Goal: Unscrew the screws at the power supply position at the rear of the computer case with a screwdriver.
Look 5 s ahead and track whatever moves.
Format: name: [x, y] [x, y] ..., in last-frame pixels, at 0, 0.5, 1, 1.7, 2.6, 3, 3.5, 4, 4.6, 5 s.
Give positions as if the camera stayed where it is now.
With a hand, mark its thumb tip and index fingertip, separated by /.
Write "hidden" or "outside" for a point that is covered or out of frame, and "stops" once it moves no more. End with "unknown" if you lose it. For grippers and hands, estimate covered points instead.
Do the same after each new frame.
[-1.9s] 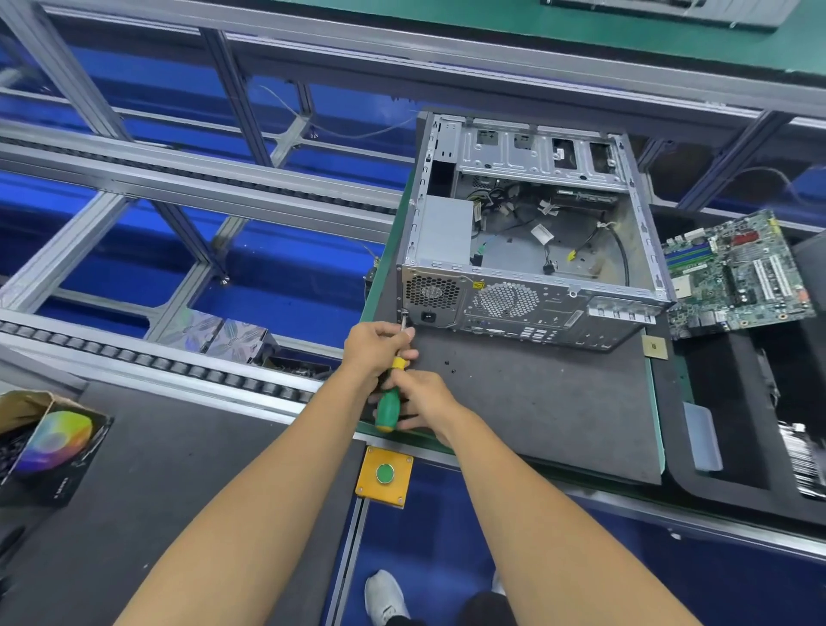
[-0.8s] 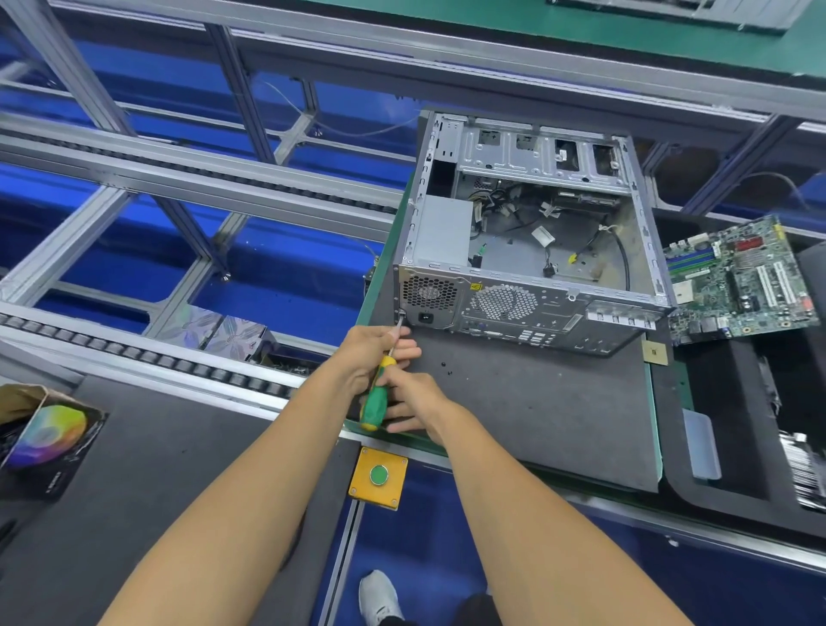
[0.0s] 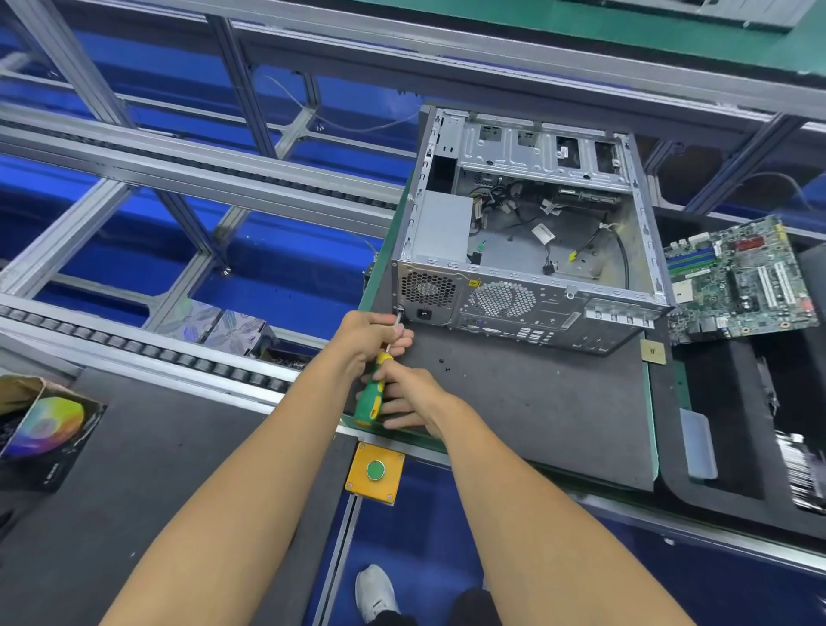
green and yellow screwdriver: [381, 372] [389, 372] [383, 371] [394, 372] [398, 373] [388, 375] [392, 378] [405, 408] [403, 399] [402, 392]
left hand: [400, 334]/[394, 326] [414, 333]/[396, 322] [393, 332]/[388, 323] [410, 329]/[405, 332] [397, 326]/[407, 332] [411, 321]/[405, 325] [401, 316]/[398, 317] [405, 312]/[398, 314] stops
right hand: [377, 375]/[367, 381] [385, 367]/[368, 383] [382, 374]/[366, 385] [392, 368]/[368, 383] [382, 373]/[367, 382] [383, 364]/[375, 380] [384, 359]/[383, 383] [411, 362]/[390, 380] stops

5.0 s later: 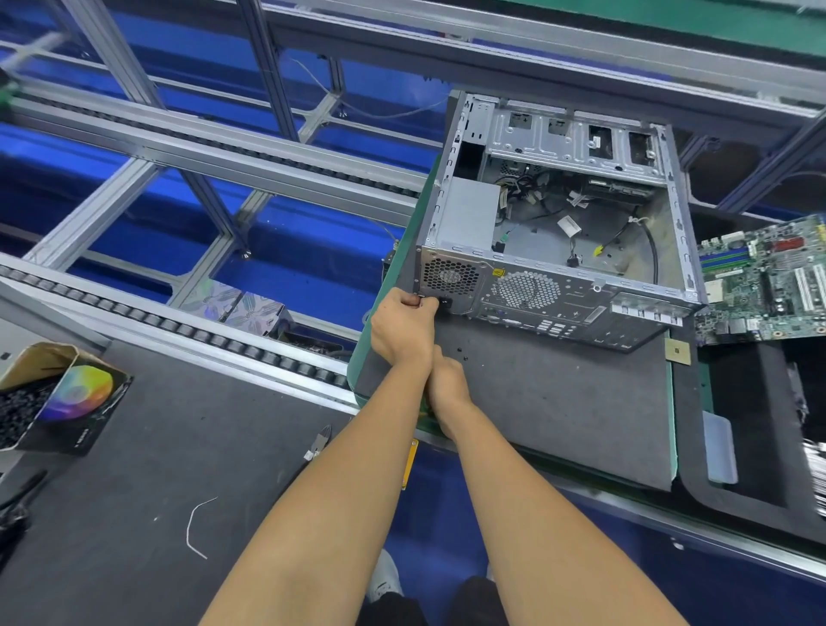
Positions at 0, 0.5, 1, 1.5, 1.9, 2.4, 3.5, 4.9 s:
green and yellow screwdriver: [419, 378] [418, 370] [418, 369] [416, 370] [418, 369] [418, 370] [407, 360] [403, 357]
right hand: [427, 350]/[408, 367] [425, 352]/[413, 370] [428, 350]/[413, 367] [426, 351]/[413, 369] [428, 351]/[413, 369] [429, 351]/[414, 368] [404, 349]/[393, 363] [400, 362]/[383, 369]

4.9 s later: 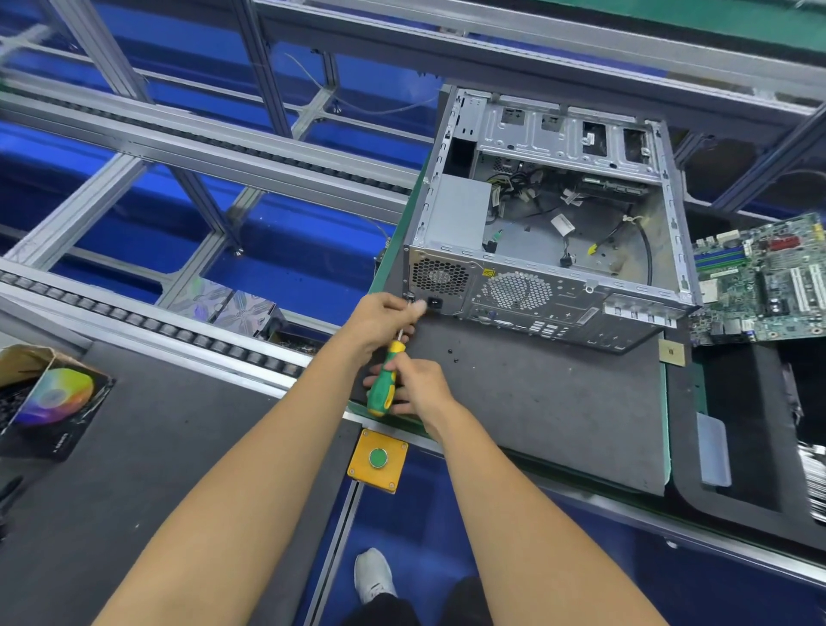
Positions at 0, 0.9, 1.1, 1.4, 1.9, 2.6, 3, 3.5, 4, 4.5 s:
green and yellow screwdriver: [392, 359] [394, 366] [399, 369] [416, 337] [423, 332] [421, 334] [426, 370] [443, 386] [438, 375] [439, 374]
left hand: [422, 305]/[412, 314] [410, 303]/[406, 306] [412, 298]/[408, 303] [409, 300]/[408, 302] [411, 300]/[409, 303] [411, 302]/[410, 304] [426, 327]/[426, 327] [438, 336]/[440, 346] [457, 337]/[449, 335] [455, 336]/[448, 334]
right hand: [389, 365]/[372, 371] [390, 361]/[381, 374] [396, 357]/[385, 374] [403, 351]/[390, 377] [408, 354]/[388, 378] [406, 356]/[393, 379] [417, 374]/[408, 383] [438, 391]/[431, 404] [438, 366]/[426, 375] [435, 370]/[424, 379]

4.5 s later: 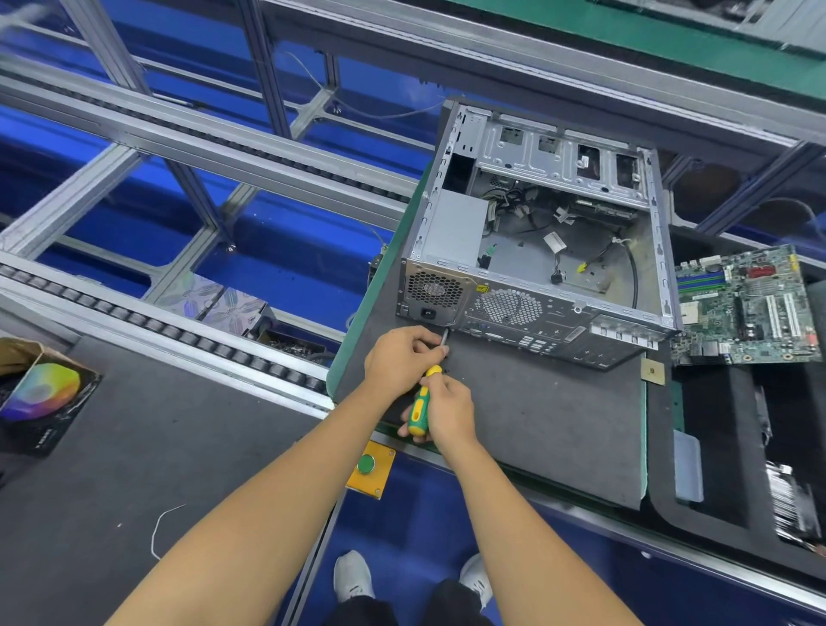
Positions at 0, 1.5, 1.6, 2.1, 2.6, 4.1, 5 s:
green and yellow screwdriver: [430, 383] [423, 377] [417, 373] [431, 378] [429, 372] [432, 378] [435, 383]
right hand: [426, 380]/[415, 388] [416, 382]/[397, 392] [418, 391]/[397, 395] [423, 379]/[413, 382] [425, 376]/[402, 379] [421, 387]/[410, 400] [430, 393]/[420, 395]

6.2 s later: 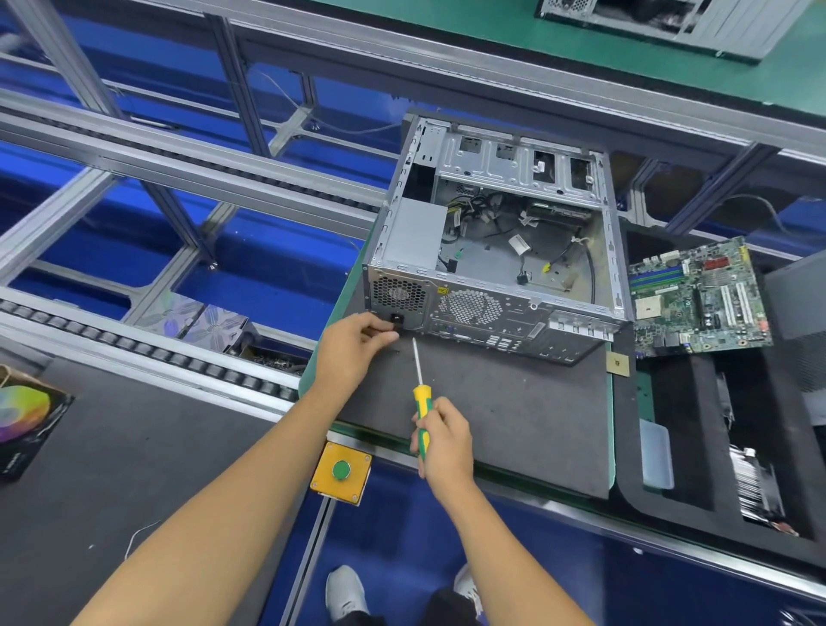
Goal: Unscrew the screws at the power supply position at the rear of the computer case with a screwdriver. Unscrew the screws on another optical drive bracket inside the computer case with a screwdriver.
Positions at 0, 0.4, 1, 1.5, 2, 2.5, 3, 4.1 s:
green and yellow screwdriver: [422, 396] [440, 386] [451, 385] [453, 385] [455, 386] [461, 392] [470, 423] [662, 392]
left hand: [395, 335]/[391, 331] [408, 355]/[402, 350] [425, 362]/[416, 351] [389, 329]/[390, 336] [422, 378]/[411, 361] [428, 359]/[421, 367] [424, 433]/[407, 411] [614, 424]/[611, 425]
right hand: [422, 421]/[427, 432] [441, 404]/[439, 415] [454, 405]/[454, 414] [457, 404]/[453, 414] [459, 406]/[455, 416] [467, 412]/[465, 421] [476, 439]/[478, 456] [676, 420]/[657, 408]

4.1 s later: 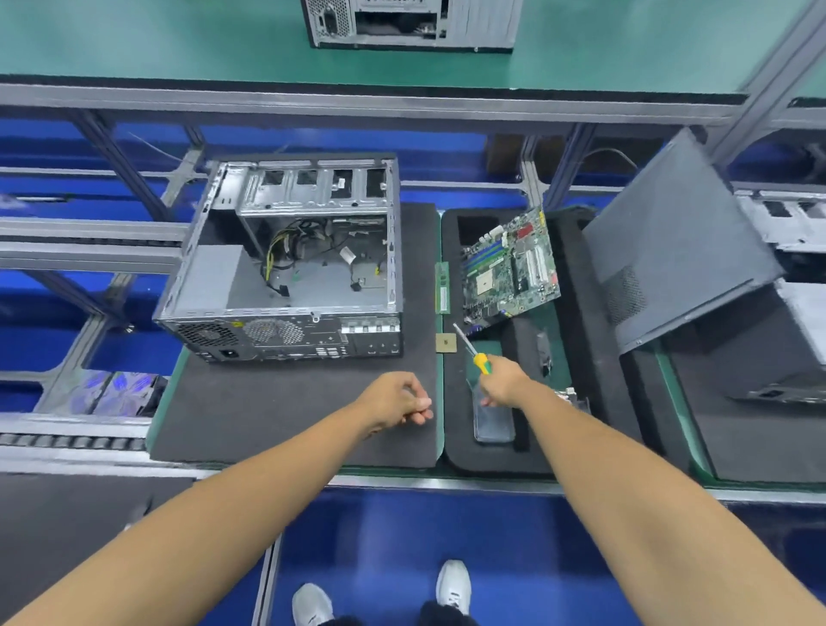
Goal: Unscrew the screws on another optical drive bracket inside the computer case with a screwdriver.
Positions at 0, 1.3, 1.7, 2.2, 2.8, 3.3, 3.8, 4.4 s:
green and yellow screwdriver: [480, 360] [495, 350] [496, 352] [483, 359] [317, 437] [300, 454] [287, 456] [350, 419]
left hand: [427, 402]/[422, 403] [475, 372]/[478, 370] [482, 394]/[481, 395] [461, 386]/[468, 376] [223, 505]/[238, 491] [191, 533]/[197, 516] [182, 511]/[203, 491] [308, 438]/[318, 426]
right hand: [492, 382]/[480, 375] [490, 368]/[493, 382] [496, 369]/[497, 380] [479, 376]/[480, 380] [325, 446]/[338, 447] [314, 464]/[323, 456] [299, 464]/[305, 472] [364, 438]/[371, 440]

